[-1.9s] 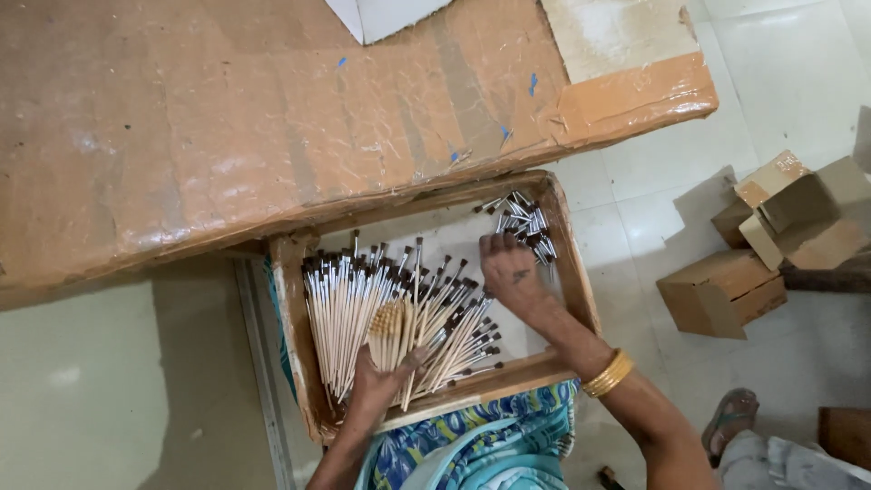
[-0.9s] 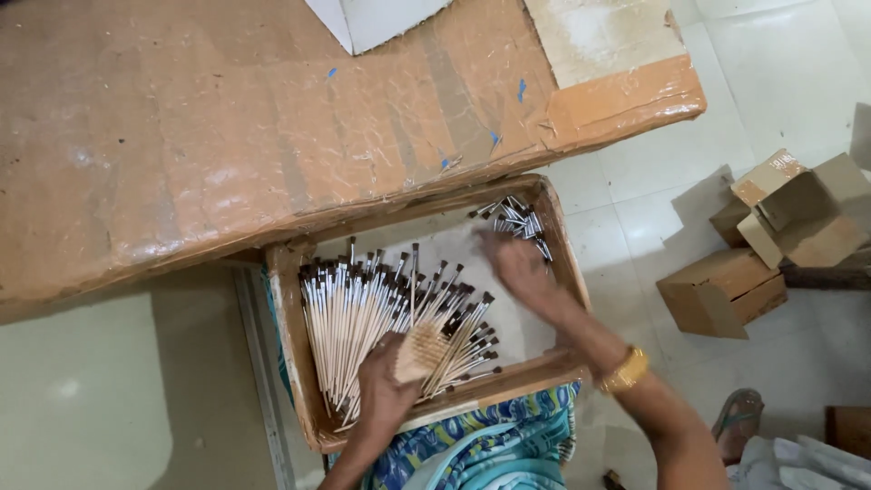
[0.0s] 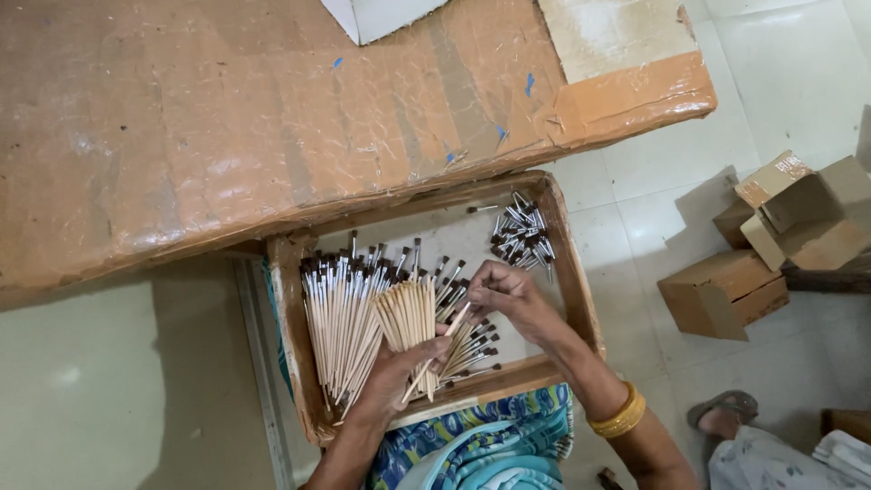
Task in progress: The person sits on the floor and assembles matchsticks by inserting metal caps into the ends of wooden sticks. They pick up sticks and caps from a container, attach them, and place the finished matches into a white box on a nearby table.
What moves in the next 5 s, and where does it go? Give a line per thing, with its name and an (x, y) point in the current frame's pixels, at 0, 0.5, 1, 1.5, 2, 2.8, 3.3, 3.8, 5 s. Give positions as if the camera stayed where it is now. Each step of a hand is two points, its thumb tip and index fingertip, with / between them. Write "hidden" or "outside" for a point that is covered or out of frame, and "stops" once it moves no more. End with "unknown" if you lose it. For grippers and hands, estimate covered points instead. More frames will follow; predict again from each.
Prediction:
bundle of wooden sticks: (407, 324) (385, 344) (392, 322) (426, 354) (374, 334) (389, 323) (403, 352) (364, 352) (349, 356)
left hand: (442, 341)/(441, 330) (412, 363)/(373, 353) (425, 337)/(428, 331) (432, 358)/(423, 338) (402, 348)/(348, 347) (423, 337)/(424, 331) (415, 368)/(408, 346) (390, 366)/(377, 359) (373, 366)/(360, 365)
right hand: (476, 289)/(475, 291) (478, 221)/(478, 208) (479, 265)/(475, 269) (474, 265)/(470, 266) (495, 231)/(479, 215) (472, 272)/(469, 275) (497, 253)/(487, 252) (471, 238)/(472, 230) (513, 229)/(509, 221)

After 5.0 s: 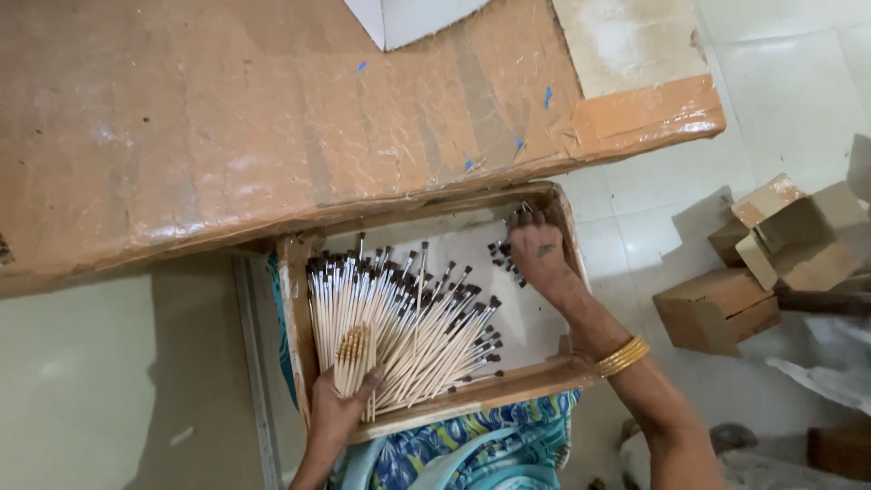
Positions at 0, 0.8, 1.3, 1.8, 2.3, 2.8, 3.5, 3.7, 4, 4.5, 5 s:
bundle of wooden sticks: (354, 359) (354, 350) (393, 329) (418, 363) (386, 330) (417, 342) (378, 330) (391, 331) (417, 344) (379, 349) (400, 332)
left hand: (378, 370)/(364, 369) (387, 360)/(369, 343) (423, 348)/(423, 354) (420, 370)/(411, 347) (418, 346)/(402, 350) (435, 358)/(433, 343) (409, 347)/(396, 352) (422, 345)/(428, 352) (430, 357)/(421, 341) (404, 362)/(366, 347) (429, 347)/(435, 339)
right hand: (521, 240)/(517, 232) (425, 333)/(422, 335) (487, 278)/(484, 281) (477, 268)/(491, 265) (478, 260)/(478, 258) (471, 295)/(470, 299) (475, 253)/(474, 253) (476, 278)/(472, 284) (463, 297)/(459, 301) (495, 239)/(496, 236) (479, 284)/(477, 284)

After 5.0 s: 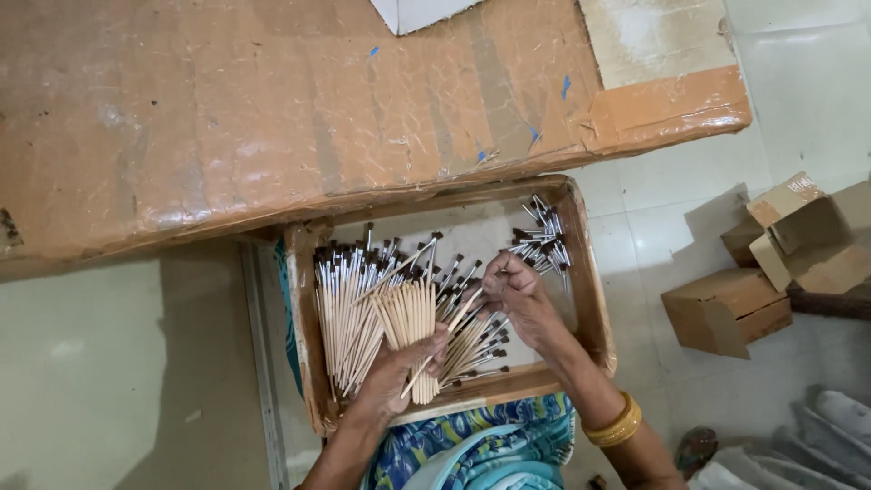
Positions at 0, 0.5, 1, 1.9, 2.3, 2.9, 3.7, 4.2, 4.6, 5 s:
bundle of wooden sticks: (410, 324) (421, 353) (377, 342) (439, 347) (384, 343) (399, 329) (380, 348) (395, 325) (407, 327) (406, 326)
left hand: (439, 341)/(444, 332) (427, 360)/(426, 344) (406, 355)/(371, 349) (446, 352)/(438, 340) (406, 359)/(367, 351) (429, 348)/(439, 340) (397, 363)/(372, 342) (427, 342)/(430, 341) (435, 347)/(443, 352) (436, 345)/(446, 341)
right hand: (491, 277)/(489, 278) (494, 264)/(494, 267) (519, 226)/(515, 207) (471, 295)/(470, 301) (536, 222)/(537, 207) (489, 276)/(488, 281) (525, 222)/(529, 217) (479, 273)/(475, 276) (489, 280)/(485, 286) (490, 281)/(484, 287)

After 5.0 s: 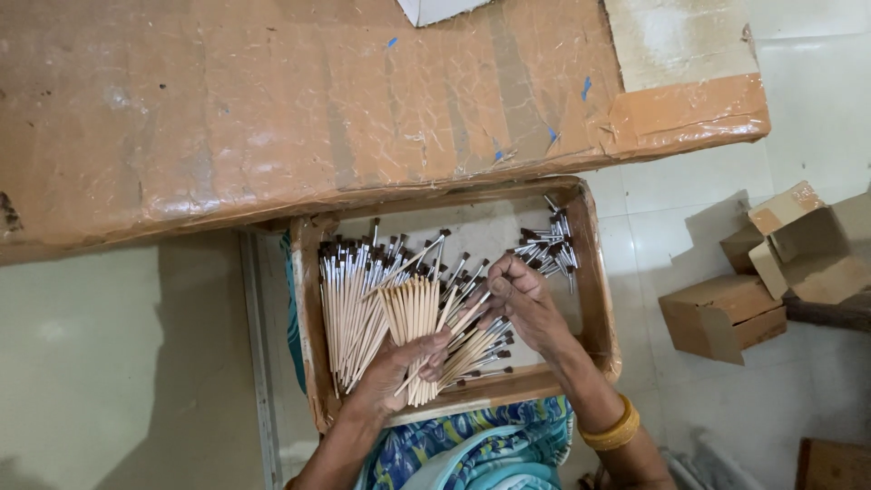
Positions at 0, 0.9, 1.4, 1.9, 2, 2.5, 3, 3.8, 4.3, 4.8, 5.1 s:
bundle of wooden sticks: (411, 320) (381, 341) (402, 324) (389, 343) (381, 339) (396, 323) (424, 333) (392, 328) (423, 320) (387, 341) (389, 332)
left hand: (441, 340)/(451, 337) (404, 354)/(370, 328) (436, 344)/(441, 336) (406, 358)/(402, 343) (397, 357)/(393, 347) (427, 342)/(423, 335) (444, 349)/(441, 332) (424, 343)/(413, 329) (453, 342)/(452, 332) (406, 356)/(401, 346) (415, 350)/(377, 337)
right hand: (499, 277)/(492, 283) (522, 217)/(527, 204) (484, 284)/(483, 287) (535, 248)/(533, 243) (548, 238)/(545, 229) (511, 250)/(507, 249) (485, 289)/(482, 296) (516, 235)/(518, 234) (494, 288)/(495, 293) (530, 229)/(529, 230) (516, 221)/(516, 201)

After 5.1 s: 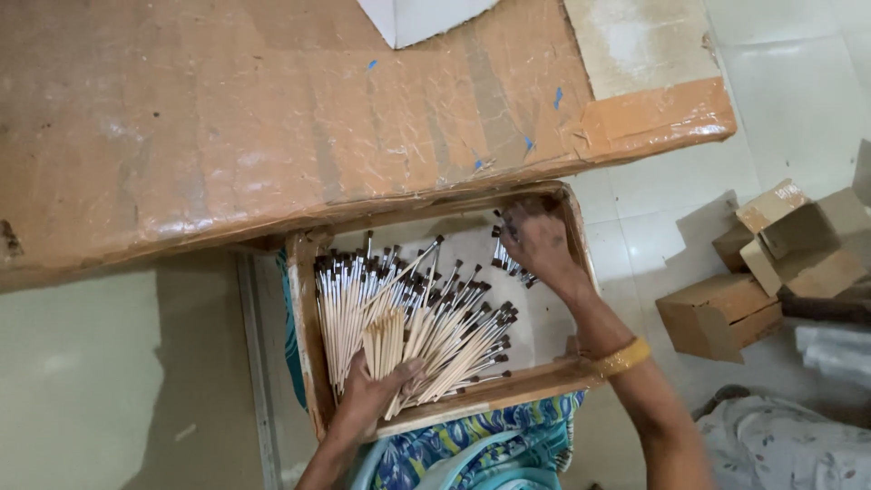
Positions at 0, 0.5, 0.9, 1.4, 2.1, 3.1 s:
bundle of wooden sticks: (385, 346) (414, 331) (395, 351) (390, 338) (428, 349) (408, 334)
left hand: (411, 362)/(373, 352) (442, 347)/(449, 341) (412, 362)/(409, 349) (414, 357)/(406, 340) (441, 359)/(432, 348) (432, 345)/(391, 325)
right hand: (504, 231)/(503, 211) (484, 294)/(484, 295) (514, 255)/(506, 241) (506, 247)/(510, 236) (476, 301)/(474, 306) (508, 234)/(503, 223)

